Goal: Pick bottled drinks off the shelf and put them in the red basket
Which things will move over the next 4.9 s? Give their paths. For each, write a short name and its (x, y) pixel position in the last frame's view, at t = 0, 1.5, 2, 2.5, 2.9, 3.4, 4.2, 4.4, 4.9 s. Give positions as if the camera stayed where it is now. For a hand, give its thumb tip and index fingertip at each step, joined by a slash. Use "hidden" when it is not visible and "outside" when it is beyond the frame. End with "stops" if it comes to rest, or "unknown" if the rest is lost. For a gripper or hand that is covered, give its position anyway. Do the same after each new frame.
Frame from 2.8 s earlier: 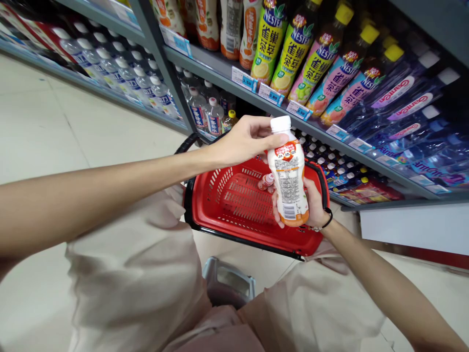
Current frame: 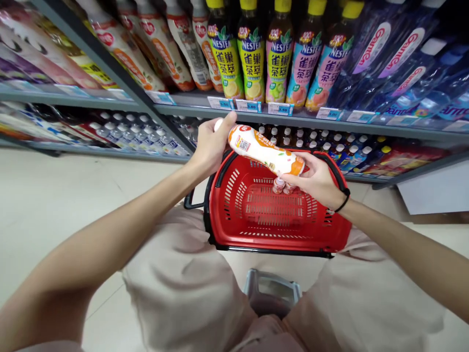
white and orange peanut milk bottle: (262, 150) hidden (298, 188) (298, 188) (298, 188) (298, 188) hidden hidden hidden
yellow-green Nestea lemon tea bottle: (226, 55) (226, 55) (226, 55) (226, 55) (225, 55) (212, 68) (287, 167) (285, 170) (281, 176)
left hand: (236, 112)/(232, 132) (269, 182)/(265, 178) (280, 173)/(275, 168) (219, 71)/(205, 55) (240, 85)/(233, 80) (239, 84)/(224, 74) (298, 177)/(288, 149) (289, 158)/(284, 140) (291, 158)/(279, 143)

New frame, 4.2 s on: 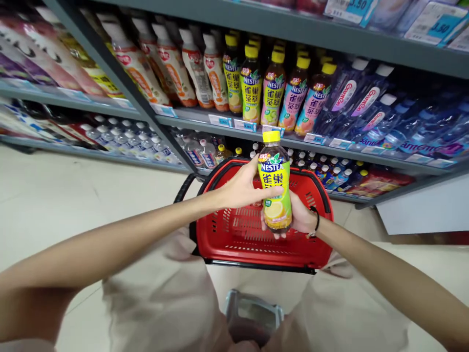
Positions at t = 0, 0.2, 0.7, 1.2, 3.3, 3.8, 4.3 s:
yellow-green Nestea lemon tea bottle: (275, 183) (273, 185) (269, 191) (271, 193) (272, 196) (272, 195) (264, 191)
left hand: (283, 192)/(276, 167) (276, 175)/(273, 159) (277, 175)/(269, 161) (276, 183)/(272, 167) (277, 192)/(276, 166) (279, 195)/(274, 166) (272, 182)/(270, 169)
right hand: (276, 185)/(256, 212) (278, 187)/(259, 219) (276, 187)/(256, 203) (279, 190)/(262, 210) (274, 186)/(263, 199) (272, 186)/(260, 202) unknown

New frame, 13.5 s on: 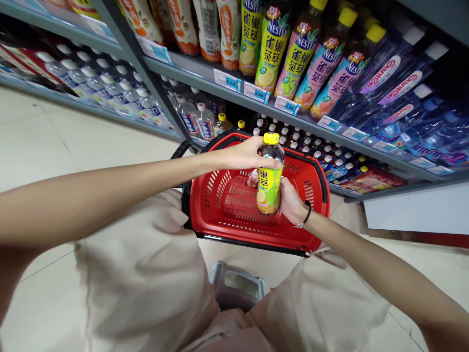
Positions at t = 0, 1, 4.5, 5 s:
yellow-green Nestea lemon tea bottle: (270, 175) (263, 173) (285, 198) (285, 198)
left hand: (282, 168)/(282, 159) (277, 153)/(274, 152) (233, 199)/(231, 197) (256, 90)/(251, 75)

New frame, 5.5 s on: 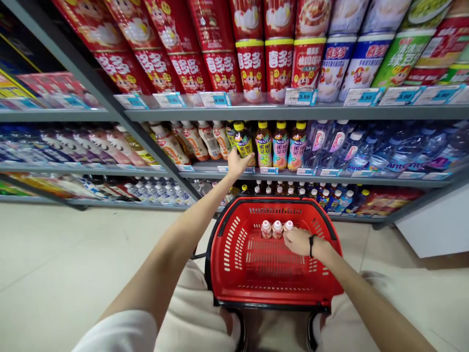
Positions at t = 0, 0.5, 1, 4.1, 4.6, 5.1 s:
yellow-green Nestea tea bottle: (243, 144) (246, 210) (250, 226) (264, 240) stops
left hand: (252, 154)/(244, 150) (256, 199)/(252, 200) (263, 222)/(262, 220) (278, 253)/(274, 225) (276, 250)/(274, 223) (274, 239)/(270, 222)

